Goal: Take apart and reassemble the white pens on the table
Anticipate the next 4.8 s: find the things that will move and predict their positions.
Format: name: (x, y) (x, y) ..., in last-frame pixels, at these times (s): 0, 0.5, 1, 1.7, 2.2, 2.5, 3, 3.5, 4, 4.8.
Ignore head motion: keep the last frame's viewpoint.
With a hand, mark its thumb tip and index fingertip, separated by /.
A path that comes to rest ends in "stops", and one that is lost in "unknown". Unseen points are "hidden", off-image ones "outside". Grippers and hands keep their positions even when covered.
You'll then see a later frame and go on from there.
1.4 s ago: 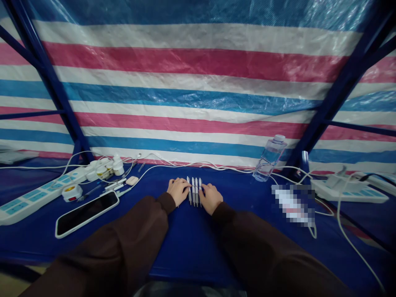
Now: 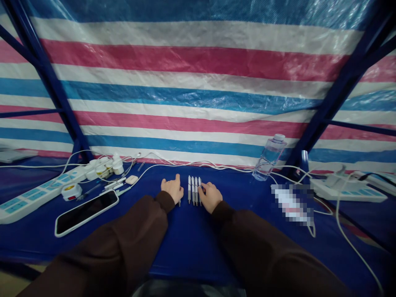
white pen: (179, 196) (187, 178) (189, 187) (191, 177) (193, 181) stops
left hand: (180, 186)/(179, 176) (185, 179)/(188, 173) (195, 186)/(197, 184) (189, 179)/(186, 170) (191, 181)/(192, 181) (192, 182)/(193, 181) (193, 183)/(191, 182) (193, 184)/(191, 184) (193, 183)/(191, 183) (192, 182)/(188, 186)
right hand: (199, 187)/(200, 190) (201, 186)/(202, 180) (203, 184)/(197, 178) (204, 185)/(200, 179) (203, 186)/(198, 179) (204, 186)/(199, 180) (202, 185)/(199, 180) (202, 186)/(198, 181) (202, 186)/(198, 182) (200, 187)/(197, 188)

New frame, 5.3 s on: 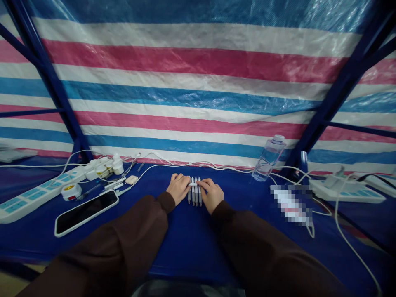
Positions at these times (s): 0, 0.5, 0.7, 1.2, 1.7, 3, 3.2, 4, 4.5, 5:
white pen: (194, 184) (195, 184) (196, 184) (195, 184) (188, 182) (176, 175) (176, 174) (180, 172) (185, 176) (190, 181)
left hand: (191, 184)/(190, 185) (194, 184)/(191, 184) (196, 186)/(192, 186) (193, 183)/(189, 188) (187, 179)/(184, 184) (177, 169)/(178, 174) (178, 172)/(178, 173) (183, 173)/(181, 171) (182, 177)/(185, 175) (184, 182)/(188, 181)
right hand: (202, 186)/(196, 182) (205, 184)/(200, 183) (207, 184)/(201, 184) (208, 184)/(203, 184) (210, 184)/(205, 182) (207, 177)/(213, 179) (208, 177)/(213, 179) (207, 178)/(208, 178) (203, 184)/(203, 182) (200, 185)/(197, 182)

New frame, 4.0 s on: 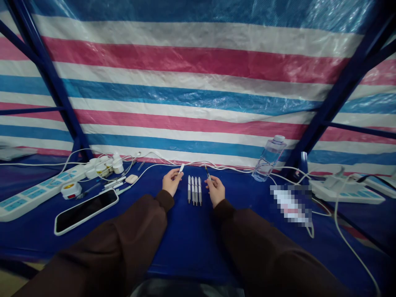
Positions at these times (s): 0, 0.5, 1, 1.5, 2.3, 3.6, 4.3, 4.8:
white pen: (180, 172) (185, 175) (190, 181) stops
left hand: (183, 173)/(181, 170) (183, 177)/(185, 175) (184, 182)/(188, 181) stops
right hand: (207, 178)/(208, 178) (203, 184)/(203, 181) (200, 185)/(197, 182) (197, 186)/(197, 184) (195, 184)/(195, 186) (202, 180)/(203, 189) stops

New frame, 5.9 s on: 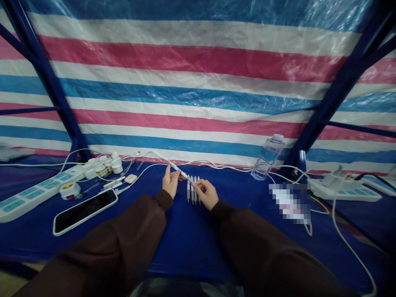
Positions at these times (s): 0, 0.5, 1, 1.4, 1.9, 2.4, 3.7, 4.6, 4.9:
white pen: (182, 173) (180, 175) (180, 175) (179, 175) (176, 178) (177, 179) (180, 183) (186, 189) (186, 189)
left hand: (180, 170)/(172, 162) (178, 169)/(171, 163) (177, 168)/(171, 162) (176, 168)/(168, 161) (175, 169)/(166, 159) (177, 169)/(171, 161) (185, 177)/(184, 173) (186, 184)/(188, 181) (187, 184)/(189, 181)
right hand: (194, 185)/(195, 189) (209, 177)/(200, 181) (210, 176)/(203, 181) (209, 177)/(203, 181) (209, 177)/(203, 181) (209, 177)/(203, 181) (207, 179)/(202, 182) (203, 182)/(201, 183) (203, 183)/(201, 183)

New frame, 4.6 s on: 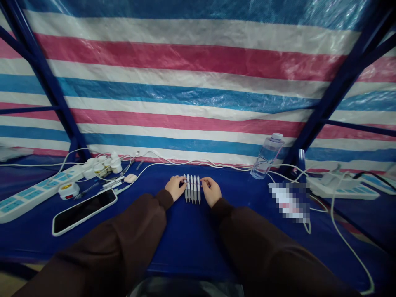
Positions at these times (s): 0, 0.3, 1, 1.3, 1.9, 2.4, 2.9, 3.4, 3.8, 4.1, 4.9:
white pen: (186, 188) (186, 188) (185, 182) (182, 180) (185, 198) stops
white pen: (189, 189) (189, 189) (188, 183) (185, 180) (188, 196) stops
white pen: (199, 190) (199, 190) (199, 189) (198, 188) (203, 177) (197, 176) (194, 179) stops
left hand: (186, 183)/(188, 180) (186, 184)/(188, 181) (196, 192)/(199, 185) (195, 190)/(197, 186) (194, 190)/(195, 186) (189, 181)/(194, 172) (190, 181)/(190, 180) stops
right hand: (203, 181)/(200, 182) (203, 182)/(201, 182) (203, 184)/(201, 183) (199, 188)/(201, 186) (204, 182)/(205, 187) (202, 180)/(199, 177) (202, 183)/(195, 176) (203, 183)/(199, 182) (202, 184)/(196, 178) (202, 184)/(197, 178) (201, 184)/(194, 176)

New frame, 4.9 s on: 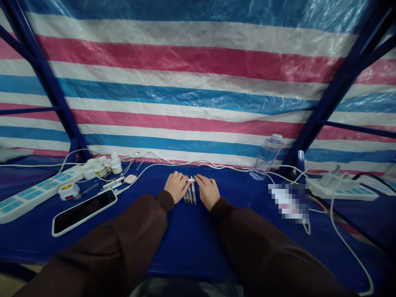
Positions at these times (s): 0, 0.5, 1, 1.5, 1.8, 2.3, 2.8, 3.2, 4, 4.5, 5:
white pen: (192, 180) (193, 181) (193, 182) (192, 180) (187, 176) (178, 174) (178, 174) (182, 171) (187, 173) (189, 177) (189, 177)
left hand: (191, 182)/(188, 181) (191, 183)/(189, 182) (192, 184)/(188, 183) (191, 182)/(187, 184) (188, 178)/(187, 178) (180, 171)/(181, 171) (181, 171)/(181, 172) (181, 170)/(178, 174) (182, 173)/(184, 172) (185, 174)/(186, 174) (185, 175)/(186, 174)
right hand: (201, 185)/(193, 177) (200, 183)/(195, 177) (200, 183)/(198, 183) (203, 182)/(196, 179) (207, 179)/(200, 176) (206, 176)/(208, 176) (206, 176)/(210, 177) (208, 173)/(210, 178) (207, 176)/(206, 176) (204, 178)/(204, 178) (205, 178)/(202, 177)

